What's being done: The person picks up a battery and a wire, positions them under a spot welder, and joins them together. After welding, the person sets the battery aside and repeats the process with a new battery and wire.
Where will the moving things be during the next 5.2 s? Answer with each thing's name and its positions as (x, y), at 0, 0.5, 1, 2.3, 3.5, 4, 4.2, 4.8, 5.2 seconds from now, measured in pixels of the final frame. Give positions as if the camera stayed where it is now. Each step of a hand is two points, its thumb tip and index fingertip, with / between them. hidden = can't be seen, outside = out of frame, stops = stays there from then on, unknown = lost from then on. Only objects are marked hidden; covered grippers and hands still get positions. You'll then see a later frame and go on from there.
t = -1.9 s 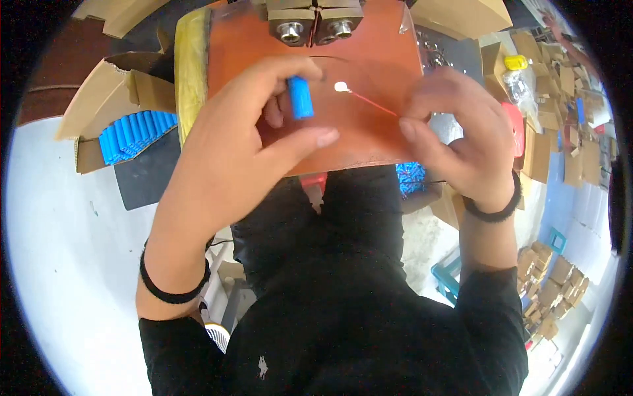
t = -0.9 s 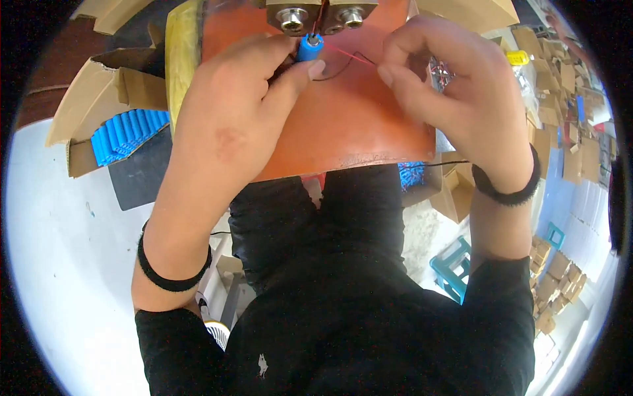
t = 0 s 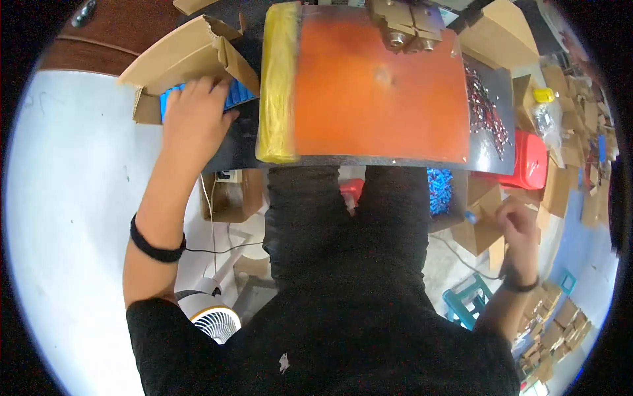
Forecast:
blue cylindrical battery: hidden hidden (342, 77) (373, 80) (379, 61) (371, 90) (380, 70) (382, 62) (375, 61)
red and black wire lead: hidden hidden hidden (451, 103) (444, 87) (435, 74) (420, 65) (422, 66) (413, 68)
left hand: (234, 105)/(226, 90) (212, 102)/(211, 88) (344, 88)/(340, 68) (377, 93)/(379, 71) (380, 76)/(374, 53) (378, 100)/(374, 76) (379, 84)/(375, 64) (389, 78)/(368, 63) (382, 79)/(368, 60)
right hand: (497, 219)/(500, 218) (492, 192)/(496, 185) (513, 136)/(515, 126) (485, 132)/(494, 128) (474, 117)/(483, 112) (456, 89)/(463, 80) (441, 74)/(447, 60) (457, 81)/(460, 77) (438, 72)/(442, 61)

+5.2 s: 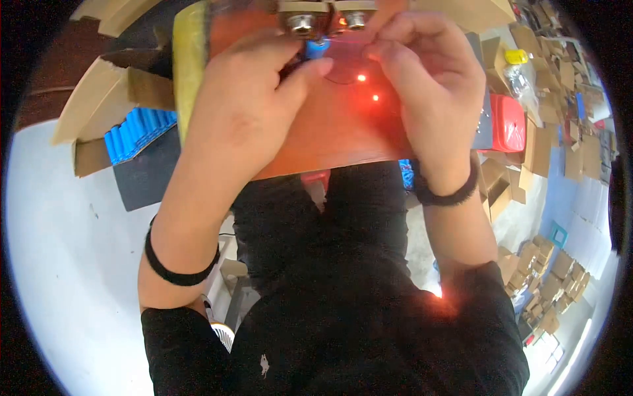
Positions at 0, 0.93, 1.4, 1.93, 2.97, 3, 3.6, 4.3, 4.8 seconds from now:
blue cylindrical battery: hidden hidden (288, 95) (299, 85) (314, 66) (313, 66) (291, 80) (313, 52) (325, 48)
red and black wire lead: hidden hidden hidden hidden (399, 81) (398, 78) (410, 72) (407, 63) (398, 59)
left hand: (325, 70)/(308, 49) (150, 128)/(147, 116) (299, 103)/(283, 84) (314, 97)/(298, 72) (318, 88)/(314, 59) (317, 86)/(312, 59) (307, 84)/(296, 54) (322, 72)/(308, 52) (337, 70)/(321, 52)
right hand: (396, 54)/(401, 39) (469, 171)/(474, 162) (445, 100)/(451, 96) (448, 70)/(450, 65) (429, 91)/(434, 84) (429, 88)/(434, 82) (436, 80)/(444, 76) (439, 76)/(439, 70) (431, 72)/(433, 65)

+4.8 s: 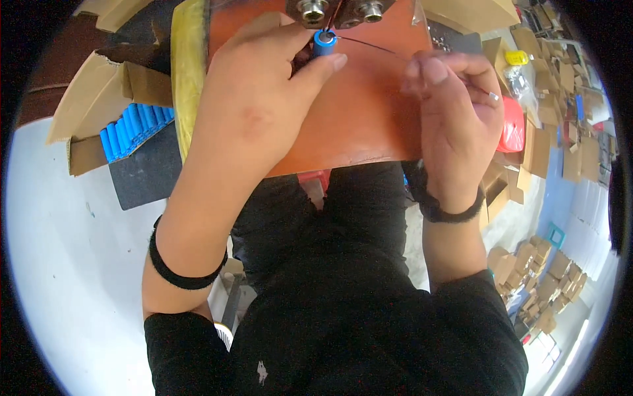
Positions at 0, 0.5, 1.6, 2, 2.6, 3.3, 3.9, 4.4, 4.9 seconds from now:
blue cylindrical battery: (323, 44) (322, 40) (329, 59) (326, 45) (315, 41) (327, 44) hidden hidden hidden
red and black wire lead: (401, 55) (401, 53) (366, 45) (360, 35) (345, 35) hidden hidden hidden hidden
blue cylindrical battery: hidden hidden hidden hidden hidden hidden hidden (277, 88) (312, 76)
left hand: (337, 66)/(319, 48) (337, 62)/(323, 45) (342, 81)/(331, 54) (325, 60)/(313, 36) (319, 60)/(311, 31) (330, 71)/(321, 43) (145, 126)/(144, 107) (276, 94)/(265, 70) (319, 90)/(311, 61)
right hand: (434, 69)/(436, 62) (424, 62)/(426, 56) (373, 50)/(361, 47) (371, 35)/(354, 36) (359, 25)/(354, 51) (365, 28)/(352, 39) (449, 174)/(448, 172) (450, 99)/(455, 95) (480, 96)/(482, 90)

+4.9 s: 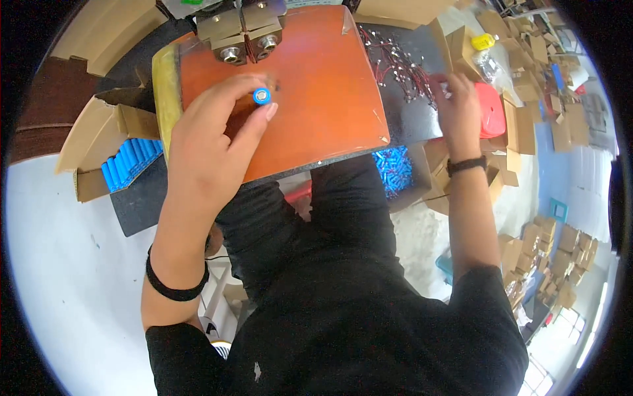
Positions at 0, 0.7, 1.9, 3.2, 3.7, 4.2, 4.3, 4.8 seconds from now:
blue cylindrical battery: (261, 97) (254, 109) (262, 71) (263, 96) (270, 78) (269, 69) (268, 69) (264, 65)
red and black wire lead: hidden hidden (344, 58) (341, 63) (314, 53) (308, 59) (307, 60) (301, 59)
left hand: (268, 107)/(259, 86) (262, 114)/(259, 90) (267, 86)/(260, 65) (275, 113)/(258, 81) (273, 94)/(264, 72) (272, 84)/(260, 65) stops
right hand: (436, 83)/(437, 77) (457, 58)/(457, 50) (406, 70)/(412, 59) (401, 57)/(400, 43) (350, 46)/(347, 35) (345, 54)/(346, 40) (347, 54)/(347, 39) (345, 54)/(342, 39)

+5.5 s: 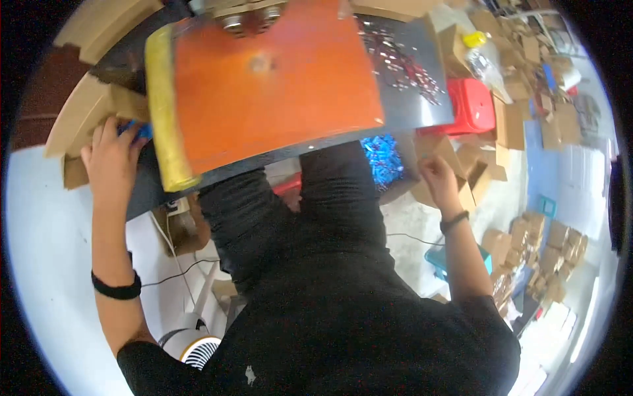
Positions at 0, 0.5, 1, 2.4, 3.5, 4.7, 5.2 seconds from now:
blue cylindrical battery: hidden (190, 125) (269, 73) (257, 58) (258, 72) (259, 46) (255, 46)
red and black wire lead: hidden hidden hidden (354, 38) (350, 34) (306, 49) (297, 44)
left hand: (136, 141)/(132, 122) (196, 127)/(195, 108) (268, 87)/(263, 68) (264, 75)/(249, 49) (263, 86)/(249, 67) (264, 63)/(247, 46) (258, 63)/(240, 51)
right hand: (423, 168)/(424, 163) (410, 88)/(413, 84) (436, 78)/(444, 72) (416, 47)/(420, 43) (400, 39)/(395, 31) (327, 21)/(334, 19) (329, 22)/(335, 19)

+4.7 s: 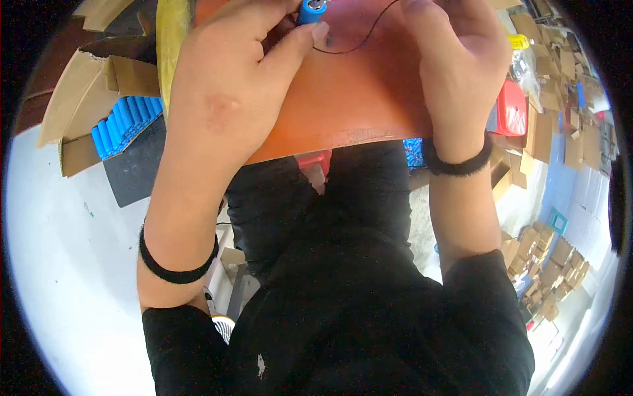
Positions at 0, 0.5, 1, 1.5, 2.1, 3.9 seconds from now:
blue cylindrical battery: (312, 12) (305, 11) (473, 161) hidden hidden hidden
blue cylindrical battery: hidden hidden hidden (106, 113) (285, 68) (308, 28)
red and black wire lead: hidden hidden hidden hidden (503, 90) (400, 92)
left hand: (318, 34)/(293, 9) (309, 33)/(283, 15) (153, 122)/(146, 112) (108, 129)/(102, 113) (284, 84)/(282, 51) (310, 50)/(290, 20)
right hand: outside (419, 3)/(424, 2) (518, 168)/(520, 163) (471, 139)/(477, 126) (498, 120)/(501, 113) (428, 154)/(438, 147)

